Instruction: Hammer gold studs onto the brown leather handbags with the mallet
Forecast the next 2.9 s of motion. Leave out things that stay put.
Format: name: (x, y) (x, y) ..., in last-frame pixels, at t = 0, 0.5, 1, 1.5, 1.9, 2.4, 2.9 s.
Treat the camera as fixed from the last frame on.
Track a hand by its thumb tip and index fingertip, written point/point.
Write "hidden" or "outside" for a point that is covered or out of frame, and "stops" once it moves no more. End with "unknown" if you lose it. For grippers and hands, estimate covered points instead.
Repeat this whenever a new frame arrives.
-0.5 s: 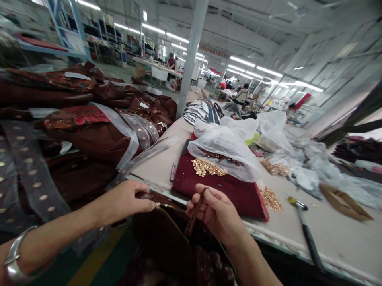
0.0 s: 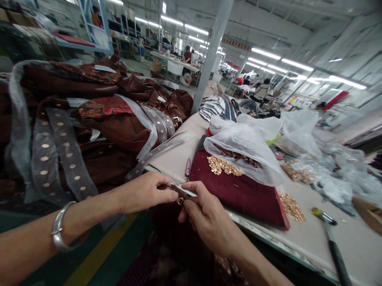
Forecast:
brown leather handbag: (176, 238) (178, 235) (205, 215) (211, 200) (212, 197) (200, 209) (192, 205)
yellow-headed mallet: (332, 245) (332, 245) (332, 245) (332, 245) (333, 243) (271, 215) (237, 206)
brown leather zipper pull: (187, 202) (193, 204) (230, 200) (236, 197) (239, 200) (239, 203) (239, 203)
left hand: (177, 197)/(165, 201) (173, 198)/(160, 199) (199, 179)/(203, 170) (220, 194)/(227, 189) (213, 192)/(228, 191) (207, 199)/(228, 196) (213, 199)/(227, 196)
right hand: (186, 202)/(181, 192) (190, 203)/(184, 189) (221, 200)/(226, 206) (250, 197)/(247, 194) (337, 247)/(336, 246) (274, 236)/(268, 213) (244, 228)/(236, 203)

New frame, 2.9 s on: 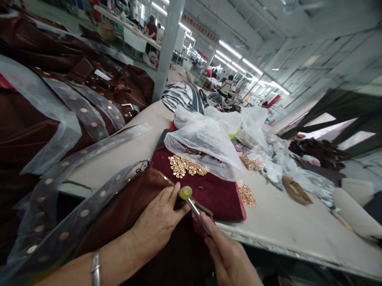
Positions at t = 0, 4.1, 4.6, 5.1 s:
brown leather handbag: (146, 226) hidden hidden (219, 272)
yellow-headed mallet: (200, 218) (283, 231) stops
small gold stud: hidden hidden (200, 170) (214, 182)
right hand: (208, 242)/(199, 214) (234, 219)/(231, 211) (201, 172)/(199, 172) (216, 184)/(211, 185)

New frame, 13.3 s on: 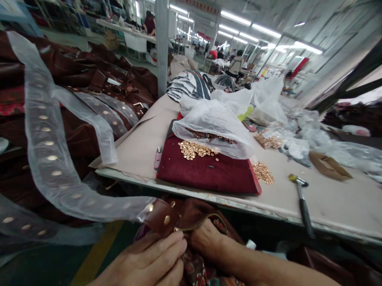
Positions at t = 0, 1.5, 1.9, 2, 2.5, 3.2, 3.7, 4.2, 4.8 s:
brown leather handbag: (200, 242) hidden (185, 254) (184, 268) (170, 269) (167, 260) (174, 234) (186, 199) (190, 201)
brown leather zipper pull: hidden (203, 146) (190, 179) (191, 190) (181, 260) (214, 240) (235, 227) (224, 197) (221, 193)
right hand: (180, 241)/(172, 235) (202, 158)/(205, 161) (185, 201)/(192, 200) (172, 226)/(179, 215) (163, 252)/(154, 252) (159, 248)/(157, 249) (214, 226)/(208, 228) (214, 184)/(211, 184) (217, 192)/(210, 189)

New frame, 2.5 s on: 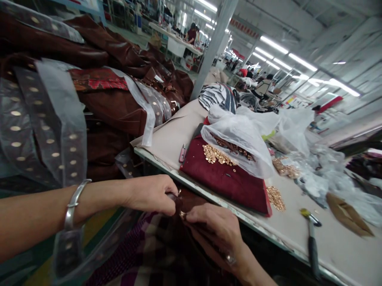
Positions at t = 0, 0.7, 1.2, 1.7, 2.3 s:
brown leather handbag: (197, 242) (193, 236) (202, 217) (206, 195) (208, 198)
brown leather zipper pull: (208, 238) (237, 233) (256, 229) (241, 204) (237, 201)
left hand: (172, 213)/(167, 212) (179, 211)/(174, 211) (174, 170)/(164, 176) (221, 199)/(228, 189) (215, 196)/(226, 192)
right hand: (191, 228)/(187, 224) (190, 223)/(184, 225) (237, 222)/(229, 224) (234, 190)/(229, 189) (233, 198)/(227, 194)

